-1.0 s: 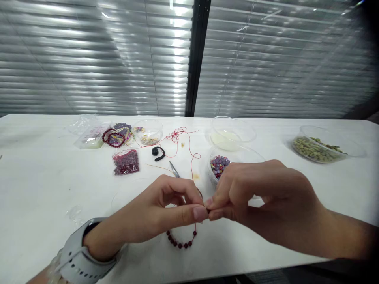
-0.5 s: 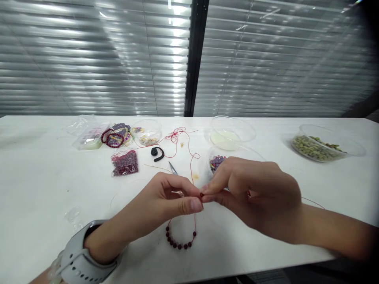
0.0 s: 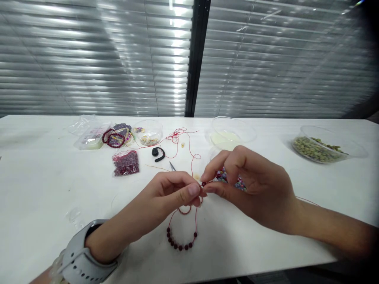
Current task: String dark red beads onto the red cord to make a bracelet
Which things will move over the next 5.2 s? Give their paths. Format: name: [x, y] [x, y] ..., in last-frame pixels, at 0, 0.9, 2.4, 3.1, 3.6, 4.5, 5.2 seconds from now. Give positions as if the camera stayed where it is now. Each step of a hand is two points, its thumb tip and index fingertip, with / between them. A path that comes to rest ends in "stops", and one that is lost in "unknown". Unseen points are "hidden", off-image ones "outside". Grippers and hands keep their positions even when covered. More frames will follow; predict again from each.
red cord strung with dark red beads: [181, 248] [195, 226] [197, 228] [195, 229] [187, 247] [187, 255] [186, 253]
dark red bead: [204, 184] [218, 203] [203, 208] [197, 211] [169, 236] stops
dark red bead: hidden hidden hidden hidden [195, 179] [199, 167] [201, 164]
left hand: [203, 185]/[205, 204] [202, 183]/[203, 175] [200, 178]/[200, 185] [179, 168]/[178, 179] [195, 175]/[194, 190] [191, 173]/[191, 190] [195, 174]/[195, 190]
right hand: [208, 189]/[234, 187] [226, 174]/[270, 191] [244, 175]/[245, 183] [242, 169]/[243, 179] [200, 185]/[195, 182] [200, 170]/[196, 166] [201, 167]/[197, 161]

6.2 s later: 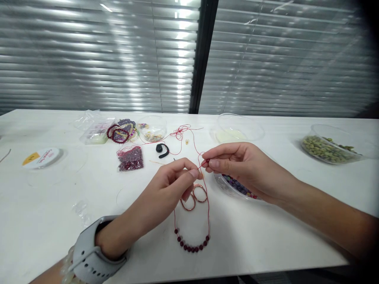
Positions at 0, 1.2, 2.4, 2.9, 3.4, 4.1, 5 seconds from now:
red cord strung with dark red beads: [192, 249] [191, 250] [195, 251] [198, 253] [200, 254] [198, 253] [197, 251]
dark red bead: [207, 161] [205, 168] [199, 200] [197, 219] [190, 216] [188, 217] [184, 225]
left hand: [199, 169]/[201, 185] [204, 174]/[204, 191] [193, 162]/[223, 187] [212, 187]/[210, 193] [202, 172]/[198, 179] [194, 168]/[193, 176] [201, 174]/[196, 188]
right hand: [208, 165]/[202, 159] [207, 171]/[201, 171] [208, 185]/[223, 195] [209, 177]/[216, 185] [245, 171]/[247, 179] [240, 165]/[246, 171] [210, 164]/[207, 167]

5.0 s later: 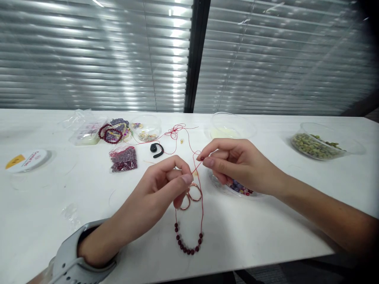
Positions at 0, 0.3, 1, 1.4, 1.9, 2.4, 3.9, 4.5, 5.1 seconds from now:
dark red bead: [203, 160] [201, 162] [201, 163] [201, 164] [201, 163] [201, 162] [202, 176] [199, 182] [201, 180]
left hand: [193, 174]/[189, 187] [192, 172]/[188, 187] [188, 170]/[185, 183] [189, 173]/[186, 186] [190, 173]/[186, 185] [190, 173]/[186, 185] [196, 179]/[193, 191] [193, 186]/[193, 196] [196, 183]/[194, 195]
right hand: [203, 163]/[199, 166] [201, 165]/[200, 167] [200, 168]/[202, 170] [201, 171]/[201, 171] [200, 170]/[200, 169] [200, 169]/[200, 168] [204, 183]/[204, 182] [204, 187]/[204, 187] [205, 182]/[204, 183]

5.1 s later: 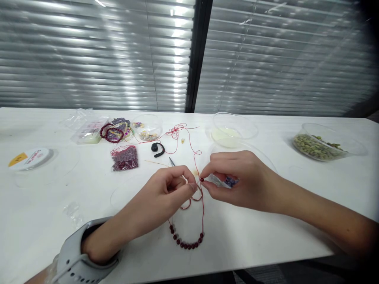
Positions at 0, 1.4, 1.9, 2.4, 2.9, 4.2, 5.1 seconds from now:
red cord strung with dark red beads: [187, 246] [187, 246] [188, 245] [188, 247] [193, 252] [194, 250] [191, 249]
dark red bead: [202, 179] [202, 184] [200, 183] [183, 210] [186, 220] [187, 219] hidden
left hand: [197, 183]/[195, 194] [200, 184]/[196, 197] [201, 181]/[197, 195] [202, 174]/[205, 183] [197, 170]/[196, 179] [199, 172]/[197, 182] [197, 172]/[196, 189]
right hand: [206, 182]/[205, 183] [209, 186]/[205, 190] [206, 183]/[206, 188] [209, 178]/[211, 183] [235, 158]/[232, 163] [235, 161]/[237, 168] [206, 172]/[207, 170]

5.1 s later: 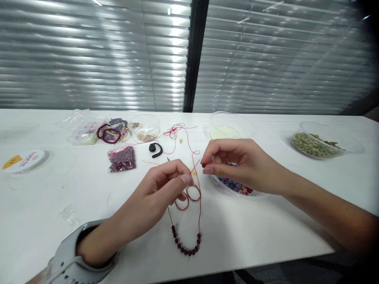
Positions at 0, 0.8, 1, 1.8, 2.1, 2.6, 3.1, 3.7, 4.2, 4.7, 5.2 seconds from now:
dark red bead: [204, 165] [202, 166] [202, 166] [201, 173] [201, 173] [204, 174] [203, 178] [203, 180] [201, 181] stops
left hand: [194, 173]/[193, 190] [190, 178]/[189, 193] [190, 179]/[188, 194] [194, 183]/[192, 197] [194, 186]/[193, 198] [193, 177]/[192, 191] [197, 175]/[194, 192] [199, 177]/[198, 193] [200, 178]/[197, 195] [201, 178]/[198, 196] [190, 162]/[197, 187]
right hand: [203, 172]/[204, 170] [201, 174]/[204, 171] [200, 172]/[205, 170] [207, 174]/[205, 177] [207, 173]/[205, 176] [209, 174]/[207, 176] [207, 180]/[208, 183] [208, 179]/[207, 183] [206, 181]/[205, 184] [207, 175]/[209, 184] [206, 179]/[214, 188]

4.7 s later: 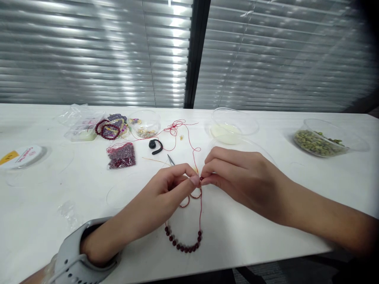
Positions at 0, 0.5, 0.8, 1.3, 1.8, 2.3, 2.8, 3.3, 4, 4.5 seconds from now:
red cord strung with dark red beads: [184, 249] [184, 250] [185, 252] [187, 256] [191, 256] [190, 256] [190, 256] [189, 256] stops
dark red bead: [201, 179] [202, 180] [201, 179] [184, 227] [181, 224] [180, 224] stops
dark red bead: hidden hidden hidden hidden hidden hidden [236, 160] [225, 147] [208, 156] [206, 156]
left hand: [203, 176]/[200, 194] [191, 159]/[199, 185] [199, 171]/[206, 184] [201, 174]/[202, 182] [193, 166]/[198, 174] [194, 166]/[200, 171] [195, 167]/[200, 174] [190, 163]/[193, 180] [194, 168]/[194, 188] [199, 171]/[197, 191]
right hand: [209, 173]/[210, 182] [208, 177]/[216, 187] [210, 176]/[212, 185] [218, 156]/[220, 164] [245, 167]/[239, 175] [242, 169]/[244, 174] [242, 162]/[230, 168] [227, 153]/[218, 143] [211, 157]/[217, 149] [209, 158]/[214, 146]

